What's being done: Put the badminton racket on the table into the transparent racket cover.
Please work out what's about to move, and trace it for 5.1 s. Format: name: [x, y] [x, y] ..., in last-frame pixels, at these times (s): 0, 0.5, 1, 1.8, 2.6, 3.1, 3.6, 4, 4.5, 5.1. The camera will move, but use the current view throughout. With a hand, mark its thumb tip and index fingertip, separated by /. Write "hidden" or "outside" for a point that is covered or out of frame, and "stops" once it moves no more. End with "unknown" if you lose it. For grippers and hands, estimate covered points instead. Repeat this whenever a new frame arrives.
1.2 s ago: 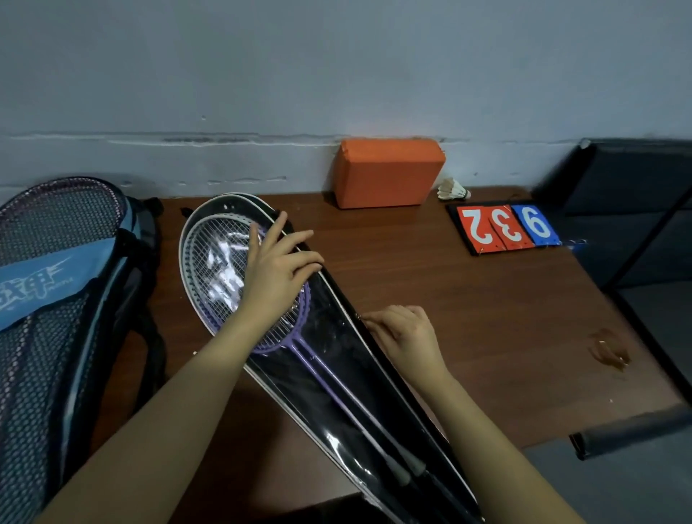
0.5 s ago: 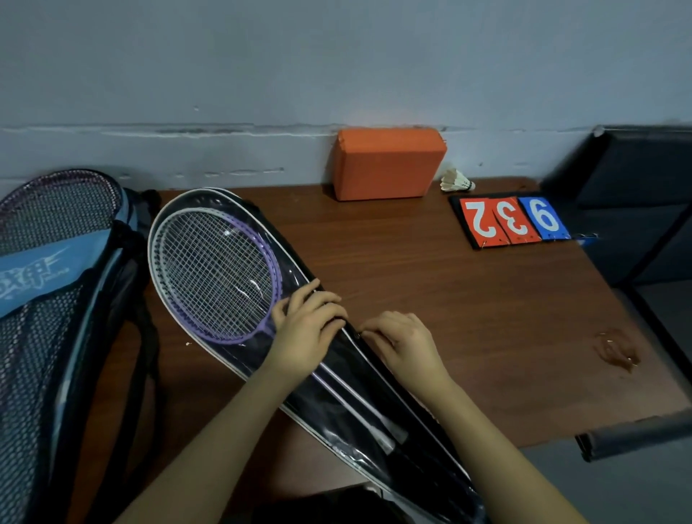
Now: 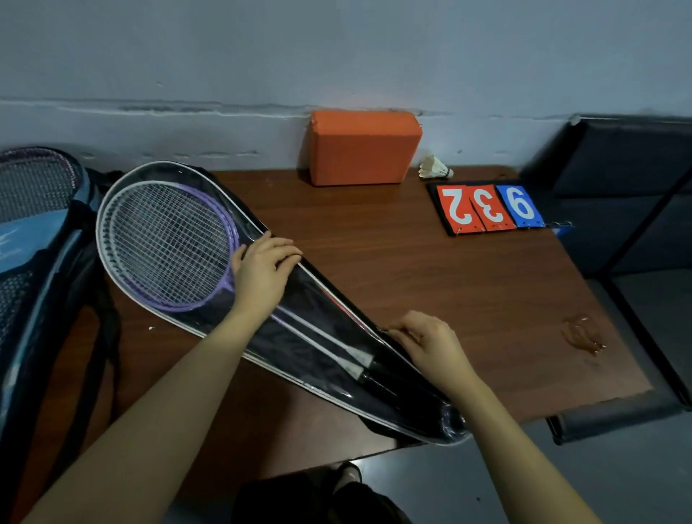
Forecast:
transparent racket cover with badminton rackets: [270, 310] [303, 358] [298, 344] [309, 327] [284, 323] [282, 339] [267, 321] [256, 339] [152, 420] outside
left hand: [296, 251]/[300, 251] [357, 330]/[360, 329] [354, 319]/[353, 320] [444, 358]/[443, 357] [307, 358]/[274, 333] [266, 353]/[247, 337] [250, 345]/[203, 313] [232, 347]/[201, 310] [104, 424]/[74, 379] outside
right hand: [390, 331]/[387, 332] [384, 343]/[375, 345] [451, 399]/[445, 403] [492, 428]/[489, 436] [368, 338]/[367, 305] [346, 337]/[348, 316] [320, 318]/[318, 297] [301, 327]/[303, 307] [206, 373]/[204, 346] outside

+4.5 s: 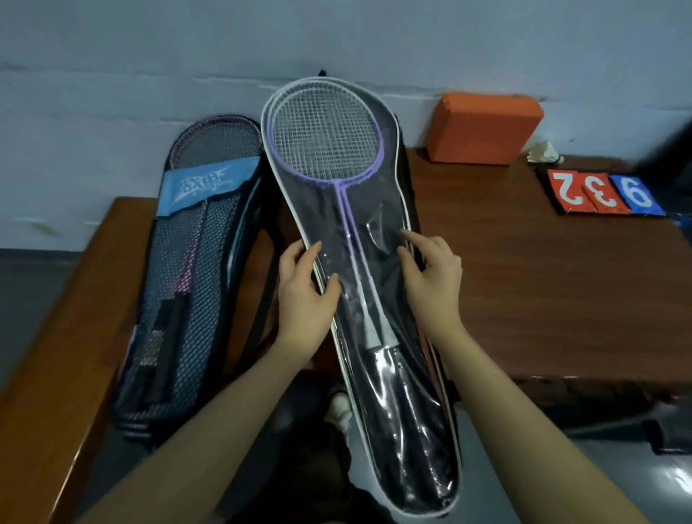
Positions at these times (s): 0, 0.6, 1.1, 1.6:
transparent racket cover with badminton rackets: [362, 276] [179, 251] [170, 257] [184, 262]
left hand: [333, 271]/[319, 238] [131, 228]/[139, 204] [136, 242]/[141, 223] [150, 252]/[148, 234]
right hand: [403, 248]/[401, 230] [206, 209]/[212, 188] [197, 236]/[213, 215] [213, 243]/[227, 228]

